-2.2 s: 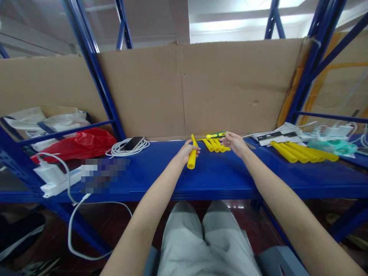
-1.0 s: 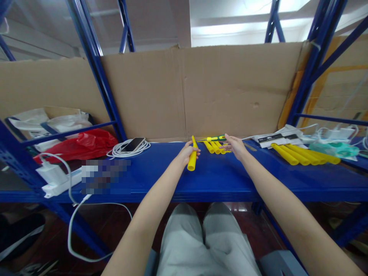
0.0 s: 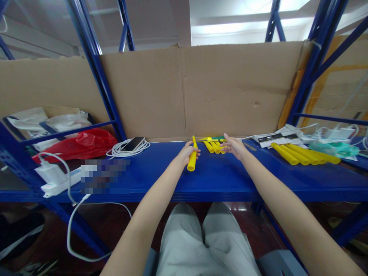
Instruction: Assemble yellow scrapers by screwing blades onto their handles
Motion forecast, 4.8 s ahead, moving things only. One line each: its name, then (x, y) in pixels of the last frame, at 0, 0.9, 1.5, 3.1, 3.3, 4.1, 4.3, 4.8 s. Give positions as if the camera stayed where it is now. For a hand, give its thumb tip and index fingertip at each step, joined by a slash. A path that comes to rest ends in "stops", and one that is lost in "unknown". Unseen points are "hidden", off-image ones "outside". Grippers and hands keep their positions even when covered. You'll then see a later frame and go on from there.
yellow T-shaped scraper: (193, 156) (194, 156) (194, 156) (184, 153) (184, 155) (192, 157) stops
green and yellow screwdriver: (214, 139) (214, 139) (215, 139) (223, 136) (224, 140) (227, 154) stops
left hand: (198, 149)/(193, 141) (197, 150)/(194, 141) (198, 150)/(194, 141) (186, 148)/(182, 139) (186, 149)/(181, 140) (195, 156)/(195, 147) (195, 155)/(196, 148) (196, 150)/(200, 149)
right hand: (223, 134)/(223, 139) (225, 133)/(223, 138) (226, 134)/(223, 143) (233, 132)/(233, 138) unknown

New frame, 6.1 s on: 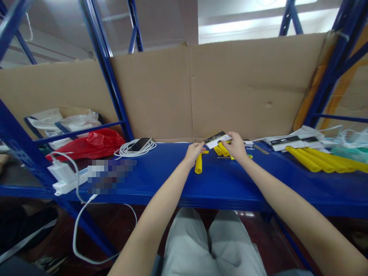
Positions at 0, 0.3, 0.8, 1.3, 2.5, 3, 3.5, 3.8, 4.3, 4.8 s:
yellow T-shaped scraper: (199, 160) (199, 160) (199, 160) (199, 160) (184, 134) (196, 140) (210, 146) (220, 150) (221, 157) (223, 157)
black and white card sleeve: (217, 140) (217, 141) (207, 141) (210, 134) (211, 134) (210, 135) (209, 138) (210, 136) (212, 135) (212, 139)
left hand: (203, 142)/(206, 145) (205, 145)/(207, 146) (197, 143)/(198, 143) (195, 143)/(197, 143) (181, 129)/(182, 127) unknown
right hand: (223, 138)/(224, 133) (222, 140)/(223, 135) (217, 144)/(217, 138) (219, 140)/(221, 143) (220, 140)/(223, 141) (221, 140)/(222, 141) (219, 141)/(222, 142) (219, 140)/(223, 141) (221, 141)/(223, 141) (222, 141)/(226, 140)

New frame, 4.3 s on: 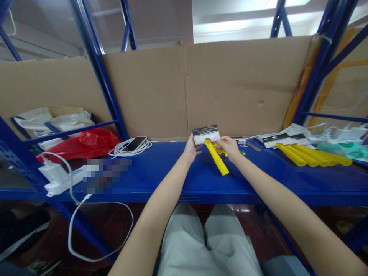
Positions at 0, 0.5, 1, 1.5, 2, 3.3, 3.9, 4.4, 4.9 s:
yellow T-shaped scraper: (215, 155) (217, 155) (218, 155) (218, 159) (219, 161) (281, 147) (310, 149) (313, 154) (313, 154)
black and white card sleeve: (206, 134) (207, 137) (207, 137) (206, 142) (205, 142) (265, 117) (296, 135) stops
left hand: (193, 133)/(201, 135) (197, 142)/(192, 136) (198, 145)/(197, 137) (197, 145)/(196, 137) (198, 145)/(196, 138) (203, 143)/(203, 138) (203, 144)/(205, 140) (203, 145)/(205, 143) (201, 150)/(203, 147)
right hand: (216, 140)/(218, 140) (217, 140)/(220, 139) (209, 146)/(213, 142) (208, 151)/(205, 148) (209, 151)/(203, 149) (261, 131)/(258, 126) (297, 146)/(291, 145) (273, 134)/(271, 134) (212, 150)/(209, 147)

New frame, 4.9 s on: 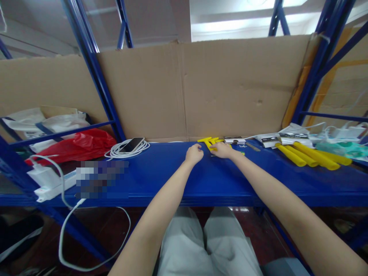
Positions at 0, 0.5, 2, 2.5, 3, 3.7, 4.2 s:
green and yellow screwdriver: (233, 155) (233, 155) (230, 156) (246, 156) stops
yellow T-shaped scraper handle: (208, 145) (202, 149) (189, 157) (188, 159) (190, 158) stops
right hand: (211, 151)/(208, 147) (205, 155)/(201, 155) (224, 155)/(228, 155) (241, 153)/(241, 154) (246, 143)/(256, 142) (248, 146)/(255, 143) unknown

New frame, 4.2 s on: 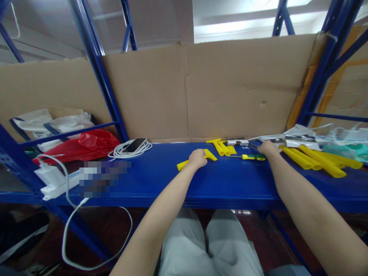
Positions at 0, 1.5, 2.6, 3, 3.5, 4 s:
yellow T-shaped scraper handle: (193, 160) (195, 159) (195, 157) (195, 157) (200, 157) (200, 157)
left hand: (203, 159)/(206, 156) (207, 153)/(207, 151) (208, 153)/(213, 147) (210, 153)/(214, 147) (215, 156)/(221, 150) (215, 155)/(220, 150)

